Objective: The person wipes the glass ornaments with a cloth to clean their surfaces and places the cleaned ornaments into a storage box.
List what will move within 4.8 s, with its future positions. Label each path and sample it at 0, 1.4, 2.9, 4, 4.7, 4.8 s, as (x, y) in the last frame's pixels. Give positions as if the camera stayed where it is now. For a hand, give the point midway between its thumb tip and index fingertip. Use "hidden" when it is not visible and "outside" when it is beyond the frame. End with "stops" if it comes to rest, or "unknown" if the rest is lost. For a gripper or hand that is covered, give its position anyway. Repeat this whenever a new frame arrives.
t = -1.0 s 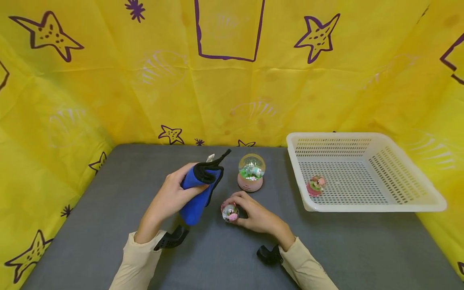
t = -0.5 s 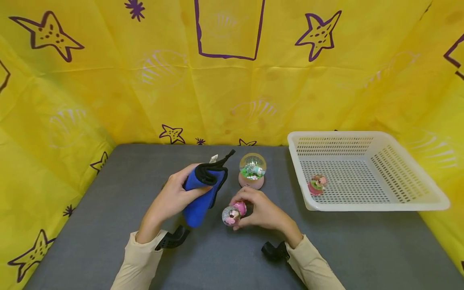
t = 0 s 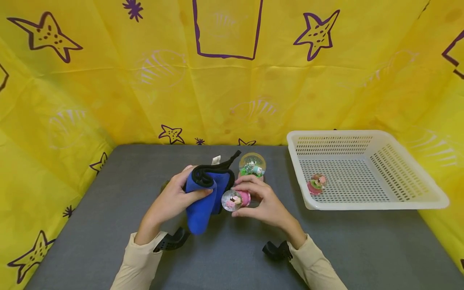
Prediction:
blue cloth with black trim: (206, 197) (212, 208) stops
left hand: (207, 183) (225, 194) (222, 190) (223, 194) (217, 192) (220, 192)

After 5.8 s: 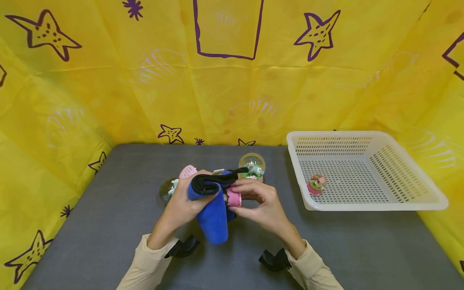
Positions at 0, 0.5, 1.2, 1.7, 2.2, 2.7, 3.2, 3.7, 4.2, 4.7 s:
small snow globe with bright pink base: (231, 198) (231, 197) (232, 194) (231, 196) (230, 197) (230, 197) (235, 188) (234, 189) (236, 199) (233, 192)
right hand: (229, 202) (231, 201) (232, 201) (232, 201) (231, 203) (232, 202) (236, 192) (235, 192) (238, 193) (234, 194)

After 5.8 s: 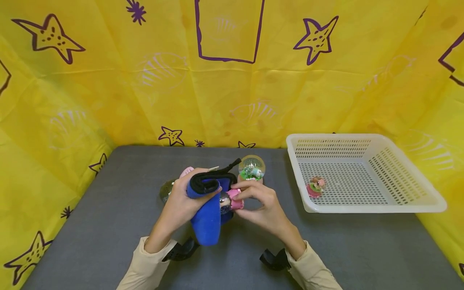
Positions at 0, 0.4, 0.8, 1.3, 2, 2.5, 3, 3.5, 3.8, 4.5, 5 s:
blue cloth with black trim: (207, 205) (206, 205) (211, 206) (215, 206) (212, 213) (213, 209) (209, 204) (215, 205) (213, 200) (220, 209) (217, 204)
small snow globe with bright pink base: (231, 201) (231, 203) (235, 195) (235, 193) (232, 201) (234, 197) (238, 193) (240, 189) (238, 192) (239, 199) (239, 196)
left hand: (215, 183) (213, 183) (217, 186) (227, 195) (226, 193) (219, 183) (215, 183) (221, 183) (215, 179) (231, 191) (225, 185)
right hand: (232, 206) (233, 207) (235, 202) (236, 195) (231, 206) (236, 200) (240, 191) (241, 189) (237, 192) (228, 201) (235, 195)

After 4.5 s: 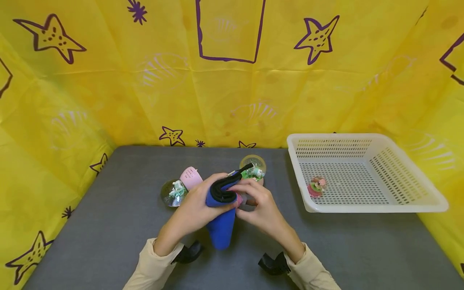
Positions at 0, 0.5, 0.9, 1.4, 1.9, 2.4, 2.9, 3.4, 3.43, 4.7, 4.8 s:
small snow globe with bright pink base: (240, 199) (240, 196) (240, 191) (240, 188) (239, 194) (236, 195) (239, 194) (236, 200) stops
left hand: (232, 191) (226, 185) (224, 185) (217, 180) (226, 187) (227, 191) (226, 193) (224, 194) (224, 193) (224, 189) (227, 192)
right hand: (229, 201) (236, 195) (236, 194) (240, 191) (235, 198) (235, 198) (234, 195) (234, 204) stops

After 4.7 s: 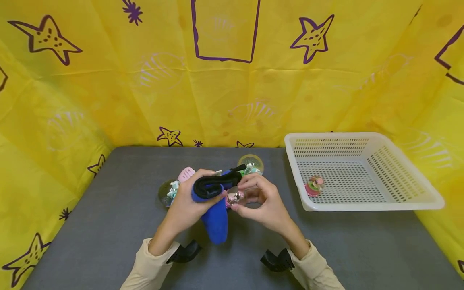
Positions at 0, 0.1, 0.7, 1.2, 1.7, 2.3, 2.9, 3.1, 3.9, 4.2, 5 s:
small snow globe with bright pink base: (233, 197) (233, 197) (230, 202) (229, 199) (231, 199) (229, 200) (233, 199) (228, 200) (232, 201) (235, 194) (302, 166)
left hand: (221, 188) (224, 192) (219, 191) (219, 193) (217, 189) (220, 197) (219, 190) (222, 192) (221, 193) (215, 187) (207, 184)
right hand: (234, 201) (234, 203) (233, 211) (230, 202) (231, 204) (228, 204) (232, 204) (232, 209) (233, 205) (240, 199) (307, 168)

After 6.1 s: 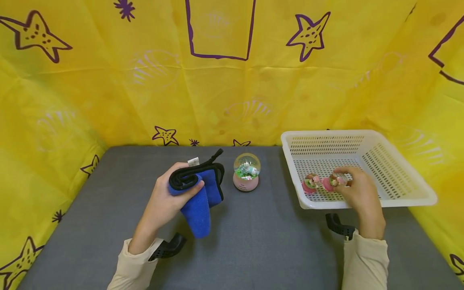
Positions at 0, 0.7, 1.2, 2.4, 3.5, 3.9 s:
blue cloth with black trim: (198, 193) (202, 195) (203, 197) (219, 209) (200, 188) (202, 188)
left hand: (195, 179) (200, 181) (202, 183) (224, 202) (196, 177) (199, 177)
right hand: (333, 179) (326, 182) (301, 170) (230, 193) (246, 173) (245, 181)

